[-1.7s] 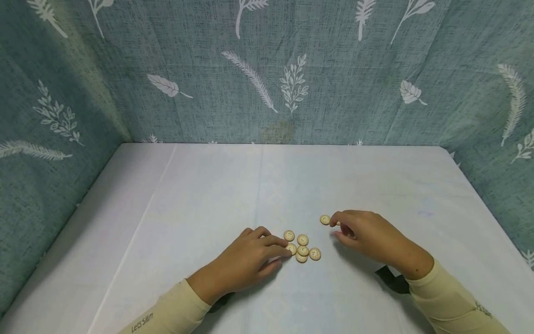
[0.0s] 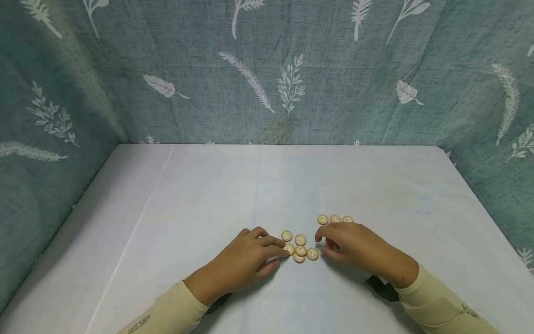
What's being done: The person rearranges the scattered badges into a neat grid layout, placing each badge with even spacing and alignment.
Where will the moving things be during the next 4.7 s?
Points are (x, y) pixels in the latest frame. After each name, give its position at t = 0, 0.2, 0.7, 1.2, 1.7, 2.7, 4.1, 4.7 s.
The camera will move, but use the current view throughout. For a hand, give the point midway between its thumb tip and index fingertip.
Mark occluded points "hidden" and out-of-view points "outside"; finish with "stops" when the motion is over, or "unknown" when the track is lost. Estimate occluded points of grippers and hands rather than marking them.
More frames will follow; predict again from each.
right hand: (315, 246) (312, 251) (306, 257) (304, 255) (305, 256) (306, 256) stops

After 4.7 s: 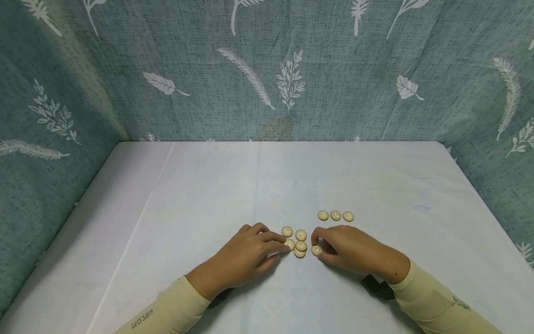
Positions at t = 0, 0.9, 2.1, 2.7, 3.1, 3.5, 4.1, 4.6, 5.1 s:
round cream badge: (317, 250) (319, 249) (325, 247) (332, 244) (333, 242) (334, 242) (342, 237) (347, 232) (349, 230)
right hand: (309, 250) (312, 249) (318, 247) (325, 244) (326, 243) (327, 243) (334, 238) (339, 233) (342, 231)

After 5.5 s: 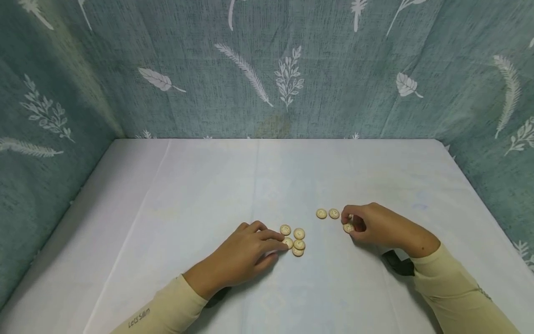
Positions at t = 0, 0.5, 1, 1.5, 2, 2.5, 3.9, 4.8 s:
right hand: (340, 229) (341, 228) (340, 227) (341, 228) (341, 228) (341, 228) (324, 224) (305, 238)

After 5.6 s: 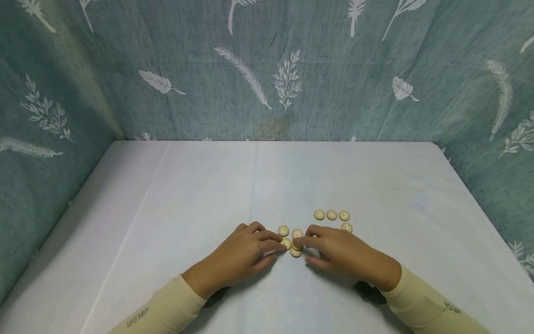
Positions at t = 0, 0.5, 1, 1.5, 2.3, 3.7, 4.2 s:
round cream badge: (297, 246) (297, 246) (298, 246) (305, 247) (311, 245) (319, 252) (323, 247)
right hand: (292, 251) (292, 252) (293, 252) (297, 249) (305, 246) (314, 252) (319, 247)

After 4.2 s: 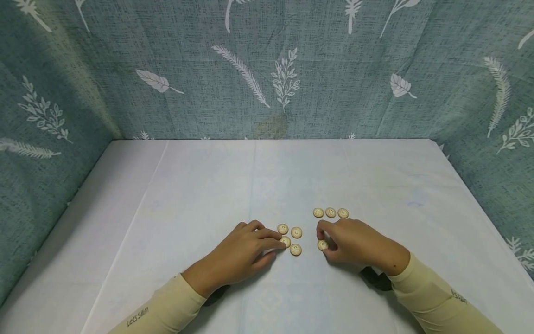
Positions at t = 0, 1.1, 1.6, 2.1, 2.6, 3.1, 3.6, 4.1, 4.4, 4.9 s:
round cream badge: (322, 245) (329, 231) (331, 228) stops
right hand: (317, 245) (323, 232) (324, 229) (327, 227) (327, 226) (326, 226) (325, 227) (313, 231) (309, 234) (303, 239)

